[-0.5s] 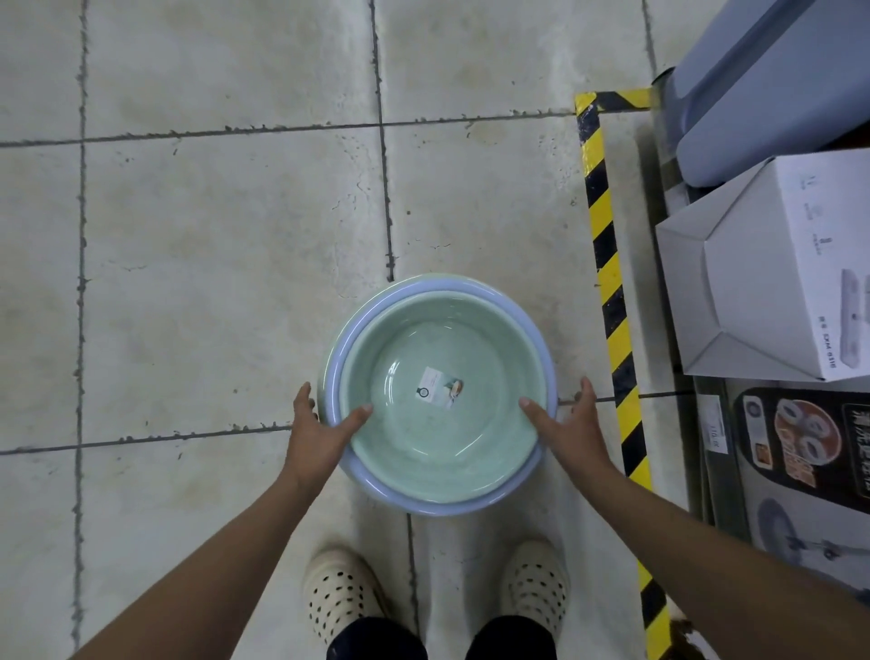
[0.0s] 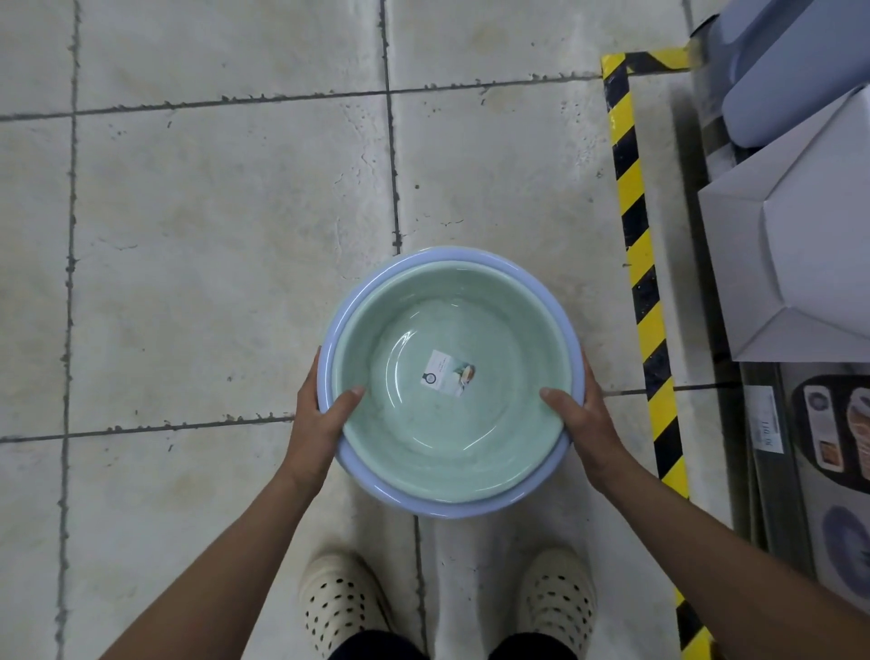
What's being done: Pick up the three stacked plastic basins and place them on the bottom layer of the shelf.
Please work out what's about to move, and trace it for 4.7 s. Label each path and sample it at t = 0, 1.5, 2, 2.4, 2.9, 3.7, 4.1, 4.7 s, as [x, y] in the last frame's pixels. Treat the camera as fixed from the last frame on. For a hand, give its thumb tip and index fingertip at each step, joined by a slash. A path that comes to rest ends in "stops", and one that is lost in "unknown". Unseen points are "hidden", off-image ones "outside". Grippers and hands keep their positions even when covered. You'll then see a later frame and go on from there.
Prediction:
stack of green and blue plastic basins: [450, 382] hidden hidden hidden hidden hidden hidden outside

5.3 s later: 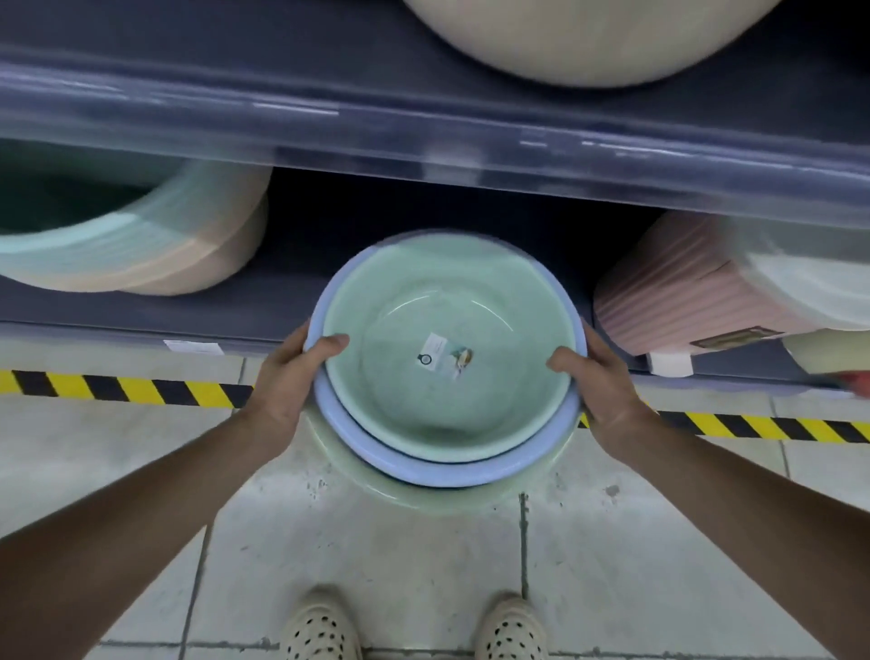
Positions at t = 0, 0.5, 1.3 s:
stack of green and blue plastic basins: [446, 367] [448, 272] [455, 259]
left hand: [345, 339]/[344, 320] [367, 236]/[362, 241] [368, 259]/[345, 261]
right hand: [547, 361]/[546, 320] [534, 258]/[535, 252] [536, 280]/[546, 280]

